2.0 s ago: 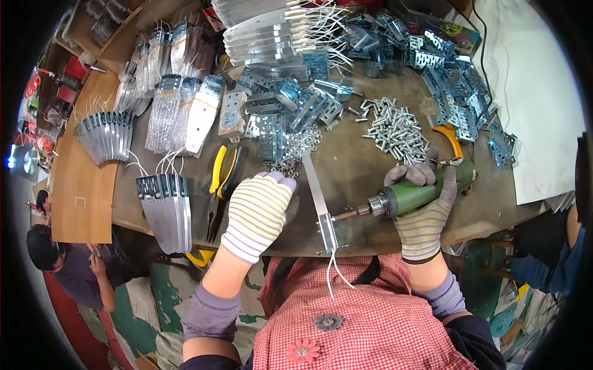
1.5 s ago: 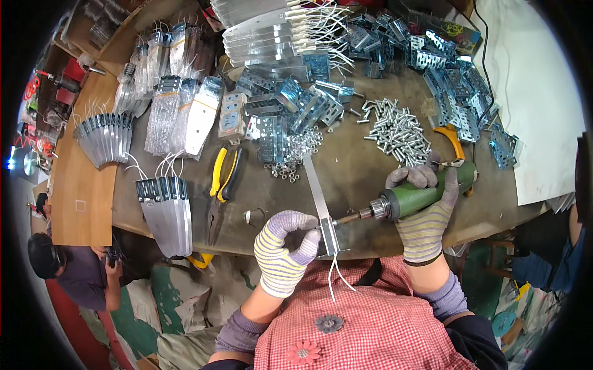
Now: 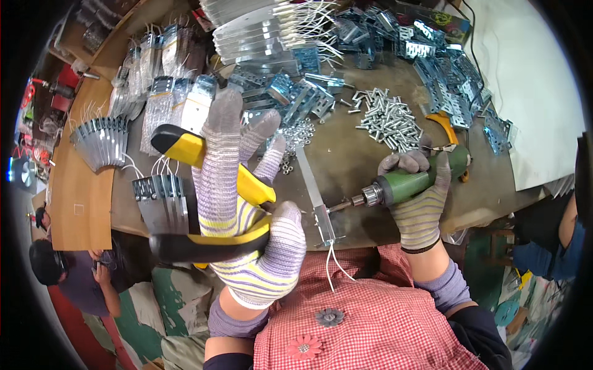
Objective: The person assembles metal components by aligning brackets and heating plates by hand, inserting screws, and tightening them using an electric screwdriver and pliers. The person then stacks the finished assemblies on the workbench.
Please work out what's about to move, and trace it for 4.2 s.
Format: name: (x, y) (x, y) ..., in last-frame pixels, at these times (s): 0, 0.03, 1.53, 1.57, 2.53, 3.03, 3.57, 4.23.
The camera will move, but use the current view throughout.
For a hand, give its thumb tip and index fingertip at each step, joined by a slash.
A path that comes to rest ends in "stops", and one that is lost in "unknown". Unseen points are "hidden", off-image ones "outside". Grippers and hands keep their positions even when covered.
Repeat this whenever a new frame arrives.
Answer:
green electric screwdriver: (406, 183) (406, 183) (407, 182) (407, 180) (493, 145) (530, 158) (487, 142) (491, 159)
yellow and black pliers: (243, 211) (248, 209) (223, 179) stops
wired heating plate with bracket: (315, 197) (317, 196) (325, 219) (324, 218) (148, 202) hidden hidden hidden
metal heating plate with white wires: hidden hidden hidden hidden hidden hidden (250, 31) (266, 171)
left hand: (302, 206)/(215, 123) (308, 208)/(216, 122) (313, 190)/(327, 176) (314, 191)/(325, 178) (162, 200)/(119, 197) (261, 35)/(238, 11) (257, 37)/(234, 9) (248, 169)/(253, 145)
right hand: (446, 154)/(431, 138) (445, 154)/(431, 138) (442, 152)/(428, 144) (443, 152)/(428, 145) (497, 167)/(506, 135) outside (487, 163)/(494, 137) (412, 127)/(403, 107)

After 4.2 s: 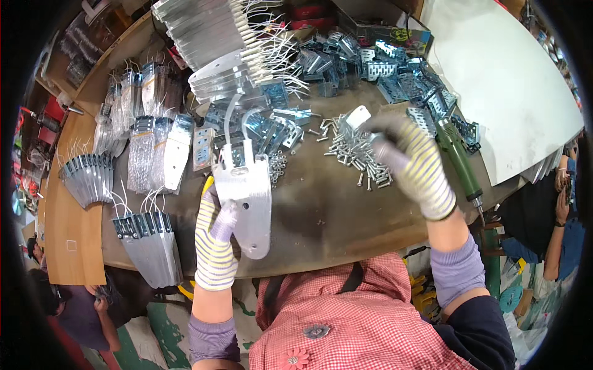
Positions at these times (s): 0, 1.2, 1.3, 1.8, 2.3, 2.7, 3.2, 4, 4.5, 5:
metal heating plate with white wires: (246, 202) (320, 228) (325, 230) (290, 235) (295, 234) (296, 235) (302, 234) stops
perforated blue metal bracket: (359, 120) (333, 204) (337, 194) (284, 205) (289, 204) (289, 200) (299, 197) (302, 195) (306, 195) (299, 194)
small silver screw: hidden hidden hidden hidden hidden hidden (337, 203) (318, 208) (325, 209) (319, 207)
left hand: (229, 202)/(233, 178) (322, 248)/(325, 215) (323, 248)/(334, 224) (265, 218)/(302, 225) (272, 221)/(305, 216) (277, 218)/(305, 215) (288, 220)/(303, 216) (284, 216)/(309, 216) (289, 215)/(315, 224) (282, 215)/(310, 220)
right hand: (378, 147)/(367, 129) (341, 231)/(336, 185) (343, 212)/(336, 182) (383, 172)/(370, 157) (354, 188)/(356, 184) (348, 180)/(348, 177) (342, 204)/(339, 192) (329, 219)/(324, 208) (333, 216)/(337, 203) (348, 207)/(350, 188)

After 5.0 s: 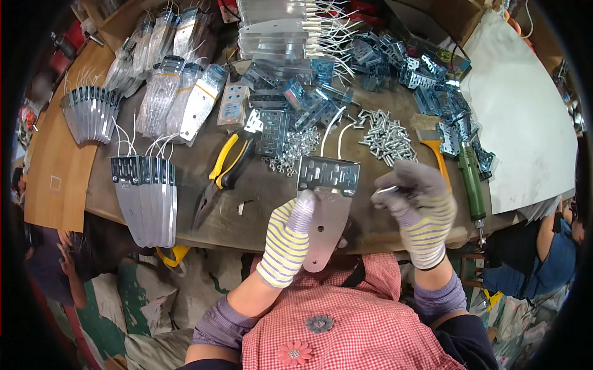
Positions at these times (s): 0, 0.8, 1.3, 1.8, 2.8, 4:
green electric screwdriver: (472, 184) (472, 184) (472, 184) (472, 184) (472, 184) (415, 188)
metal heating plate with white wires: (325, 218) (334, 229) (334, 233) (334, 224) (330, 222) (315, 219)
perforated blue metal bracket: (329, 175) (314, 178) (319, 176) (325, 174) (324, 174) (317, 183)
small silver screw: (385, 190) hidden hidden (323, 191) hidden hidden
left hand: (309, 192)/(333, 204) (326, 207)/(336, 210) (330, 211)/(333, 216) (326, 207)/(336, 207) (334, 210)/(337, 212) (322, 203)/(294, 214)
right hand: (385, 196)/(391, 177) (325, 195)/(323, 177) (316, 198)/(317, 189) (334, 196)/(336, 183) (326, 197)/(325, 188) (444, 170)/(433, 161)

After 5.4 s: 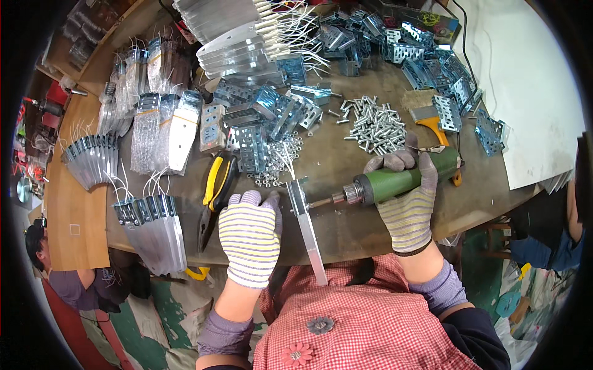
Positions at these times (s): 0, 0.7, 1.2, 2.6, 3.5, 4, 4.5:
green electric screwdriver: (400, 181) (398, 179) (399, 180) (398, 179) (403, 179) (399, 215) (412, 183)
yellow and black pliers: (213, 196) (213, 196) (213, 196) (236, 182) (196, 169) (201, 195) (201, 195)
metal heating plate with white wires: (308, 231) (306, 232) (308, 233) (311, 235) (307, 231) (293, 242) (297, 288)
perforated blue metal bracket: (296, 195) (296, 196) (298, 196) (304, 193) (294, 193) (281, 212) (280, 291)
left hand: (271, 211)/(270, 194) (286, 216)/(279, 211) (283, 214)/(266, 202) (286, 174)/(285, 141) (212, 175)/(194, 167) (256, 191)/(277, 182) (260, 292)/(229, 231)
right hand: (427, 153)/(414, 139) (427, 153)/(413, 140) (427, 152)/(414, 144) (418, 152)/(412, 157) (427, 149)/(409, 143) (439, 197)/(399, 145) (445, 158)/(428, 139)

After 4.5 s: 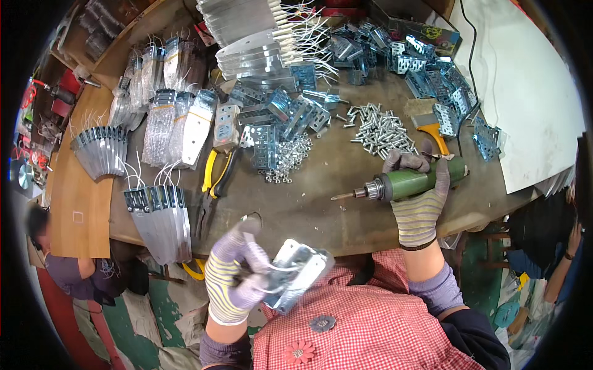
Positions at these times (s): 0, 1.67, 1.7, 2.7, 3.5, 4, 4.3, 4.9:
yellow and black pliers: (211, 188) (211, 188) (211, 188) (211, 188) (181, 183) (271, 215) (288, 209) (296, 174)
metal heating plate with white wires: (304, 275) (321, 204) (322, 203) (325, 203) (318, 204) (329, 200) (332, 197) (341, 243)
perforated blue metal bracket: (287, 277) (331, 238) (332, 238) (335, 235) (326, 237) (338, 232) (343, 231) (342, 243)
left hand: (269, 277)/(241, 219) (282, 197)/(283, 187) (283, 196)/(283, 187) (320, 226)/(313, 216) (177, 186)/(185, 181) (301, 214)/(240, 126) (342, 194)/(286, 115) (351, 169)/(325, 101)
right hand: (443, 160)/(427, 143) (446, 168)/(431, 150) (446, 168)/(431, 150) (449, 167)/(435, 152) (444, 164)/(427, 145) (448, 168)/(431, 149) (445, 168)/(430, 150) (441, 162)/(435, 160)

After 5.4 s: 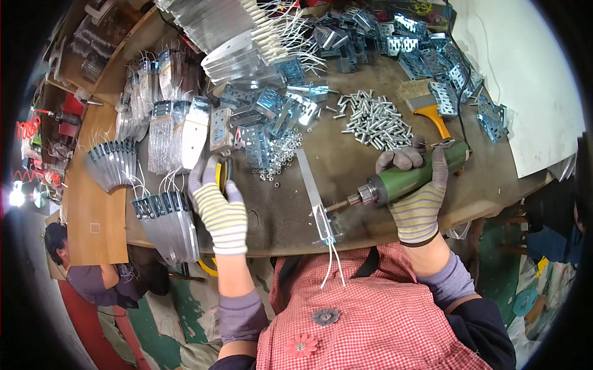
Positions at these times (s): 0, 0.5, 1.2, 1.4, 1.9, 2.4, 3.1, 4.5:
green electric screwdriver: (408, 178) (477, 136) (482, 129) (477, 132) (485, 147) stops
yellow and black pliers: (223, 176) (226, 199) stops
metal heating plate with white wires: (315, 196) (321, 229) (151, 226) hidden hidden hidden hidden hidden
perforated blue metal bracket: (325, 229) (339, 247) (142, 212) hidden hidden hidden hidden hidden
metal heating plate with white wires: hidden hidden hidden hidden (246, 49) (235, 123) (311, 186) (303, 211)
perforated blue metal bracket: hidden hidden hidden hidden hidden (327, 176) (333, 216) (294, 178)
left hand: (225, 184)/(213, 159) (313, 223)/(303, 208) (160, 217)/(120, 220) (199, 134)/(156, 108) (258, 60)/(227, 43) (225, 119)/(243, 99) (303, 193)/(271, 159) (272, 196)/(314, 190)
right hand: (440, 146)/(423, 138) (503, 128)/(476, 106) (489, 152)/(493, 114) (481, 154)/(485, 116) (382, 124)/(367, 93) (341, 165)/(339, 153) (340, 230)/(323, 170) (346, 128)/(342, 125)

